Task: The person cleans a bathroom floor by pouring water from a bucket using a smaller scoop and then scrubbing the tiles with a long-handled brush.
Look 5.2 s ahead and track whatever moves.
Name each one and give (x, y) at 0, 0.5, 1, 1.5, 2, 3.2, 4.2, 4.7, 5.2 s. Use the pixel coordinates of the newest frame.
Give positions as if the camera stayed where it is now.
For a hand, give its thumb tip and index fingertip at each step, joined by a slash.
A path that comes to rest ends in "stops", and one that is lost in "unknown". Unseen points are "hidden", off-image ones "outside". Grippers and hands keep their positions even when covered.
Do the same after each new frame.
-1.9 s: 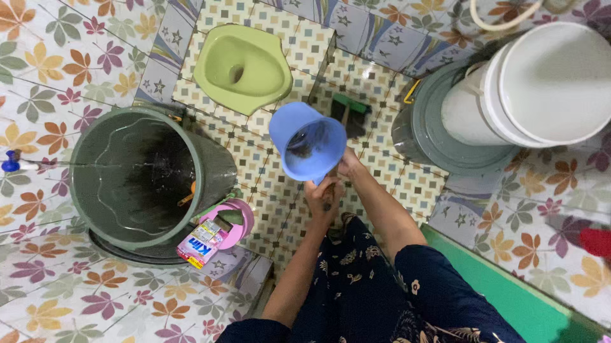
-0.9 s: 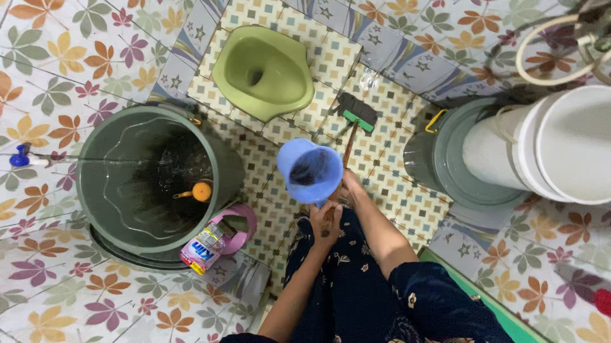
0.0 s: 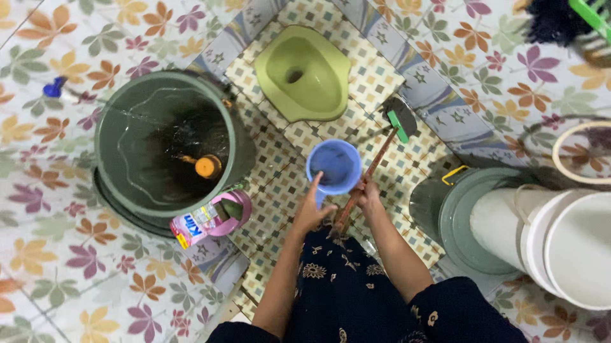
blue plastic water scoop: (333, 168) (224, 154) (202, 136) stops
long-handled mop with green head and grey strings: (378, 158) (353, 172) (343, 174) (336, 181) (326, 190) (281, 99) (330, 111) (323, 63) outside
left hand: (335, 207)/(318, 173) (231, 186)/(200, 169) (284, 239)/(294, 191) (311, 225)/(310, 226) (294, 233)/(285, 238) (245, 156)/(246, 171) (270, 118)/(255, 131) (232, 102)/(220, 126) (229, 2)/(209, 5)
right hand: (362, 167)/(353, 170) (344, 176)/(339, 183) (339, 175)/(332, 179) (335, 181)/(334, 187) (335, 177)/(328, 178) (285, 106)/(286, 106) (328, 107)/(327, 108) (325, 72)/(325, 73) outside

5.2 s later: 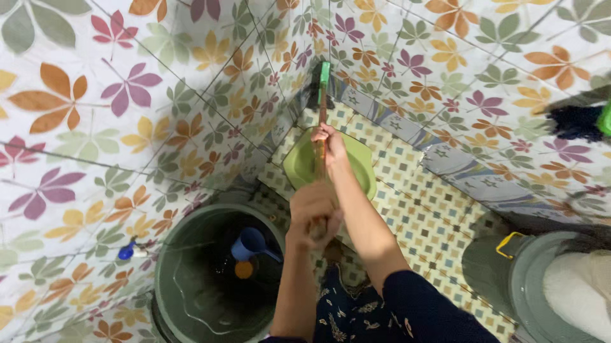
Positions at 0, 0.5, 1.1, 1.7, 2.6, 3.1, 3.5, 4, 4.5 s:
long-handled mop with green head and grey strings: (323, 116) (323, 124) (349, 149) (412, 200) (444, 273) (410, 313) (393, 339) (404, 307) (430, 309)
left hand: (339, 212)/(323, 219) (297, 152)/(287, 166) (284, 165)/(275, 177) (343, 189)/(334, 198) (418, 287)/(410, 296) outside outside outside outside
right hand: (322, 123)/(324, 128) (318, 126)/(319, 129) (334, 149)/(332, 148) (395, 190)/(395, 188) (417, 254)/(418, 255) (393, 290)/(399, 298) (384, 311)/(387, 316) (390, 285)/(389, 286) (418, 298)/(416, 303)

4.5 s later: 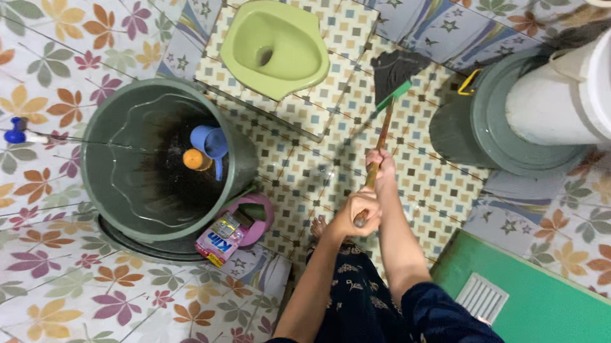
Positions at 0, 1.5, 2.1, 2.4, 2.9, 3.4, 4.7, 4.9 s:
long-handled mop with green head and grey strings: (384, 133) (417, 56) (445, 79) (422, 96) (398, 162) (411, 150) (424, 199) (426, 227)
left hand: (376, 212)/(361, 215) (458, 90)/(441, 104) (457, 86)/(434, 94) (415, 115)/(398, 124) (396, 188)/(372, 192) (426, 199)/(406, 208) (416, 245)/(402, 249) (411, 265)/(394, 268)
right hand: (378, 144)/(376, 149) (403, 84)/(408, 89) (427, 94)/(432, 98) (397, 117)/(404, 122) (379, 163)/(384, 168) (389, 157)/(396, 162) (396, 194)/(398, 197) (398, 215)/(399, 214)

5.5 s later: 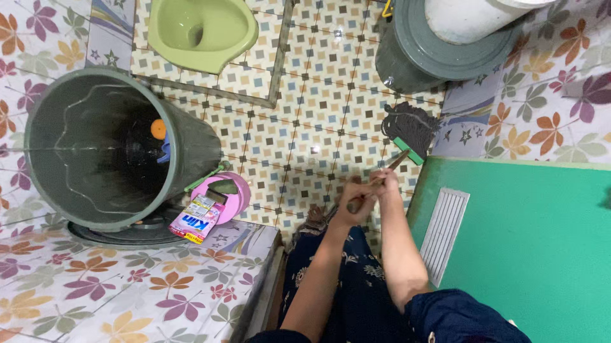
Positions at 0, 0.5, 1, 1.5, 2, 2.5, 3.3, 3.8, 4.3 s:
long-handled mop with green head and grey strings: (393, 165) (303, 164) (216, 168) (242, 165) (294, 152) (327, 156) (258, 208) (352, 226) (386, 253)
left hand: (375, 197)/(373, 198) (282, 216)/(280, 226) (236, 223)/(232, 235) (234, 218)/(226, 234) (261, 200)/(256, 211) (302, 209)/(294, 214) (248, 251)/(240, 269) (343, 280)/(338, 290) (383, 332)/(368, 335)
right hand: (381, 163)/(384, 167) (301, 171)/(304, 173) (228, 172)/(230, 173) (251, 165)/(255, 168) (294, 159)/(291, 156) (329, 158)/(332, 162) (262, 208)/(265, 209) (343, 220)/(341, 218) (371, 240)/(374, 244)

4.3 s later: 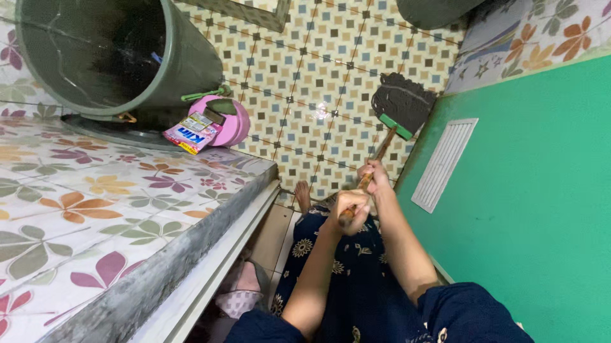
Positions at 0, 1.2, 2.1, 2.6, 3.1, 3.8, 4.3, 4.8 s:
long-handled mop with green head and grey strings: (381, 152) (307, 193) (378, 166) (409, 117) (410, 108) (417, 15) outside outside
left hand: (369, 209)/(353, 211) (295, 220)/(282, 230) (372, 231)/(358, 227) (406, 191)/(397, 191) (419, 134)/(404, 138) outside outside outside
right hand: (366, 156)/(369, 159) (299, 189)/(300, 193) (369, 168)/(369, 173) (392, 121)/(396, 120) (393, 120)/(396, 100) (396, 14)/(402, 3) outside outside

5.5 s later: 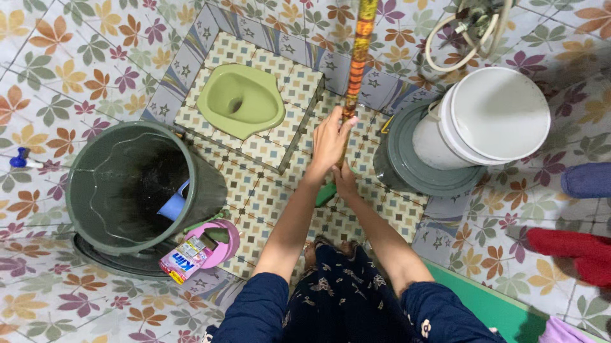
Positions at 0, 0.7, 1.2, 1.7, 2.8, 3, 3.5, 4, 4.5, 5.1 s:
long-handled mop with green head and grey strings: (348, 110) (413, 159) (386, 232) (365, 251) (378, 252) (392, 256) (419, 253) (408, 254) (397, 259) (414, 266)
left hand: (350, 117)/(341, 114) (308, 171)/(342, 184) (297, 169)/(324, 175) (323, 182)/(345, 184) (341, 201)/(363, 195) (366, 196)/(387, 197) (402, 186)/(407, 192) (388, 189)/(395, 193) (358, 195)/(380, 192) (385, 192)/(396, 199)
right hand: (333, 165)/(335, 162) (362, 163)/(363, 172) (337, 204)/(345, 215) (337, 230)/(341, 225) (378, 169)/(362, 168) (377, 136)/(360, 144) (355, 165)/(365, 155) (347, 164)/(349, 150) (357, 195)/(345, 185) (361, 159)/(366, 145)

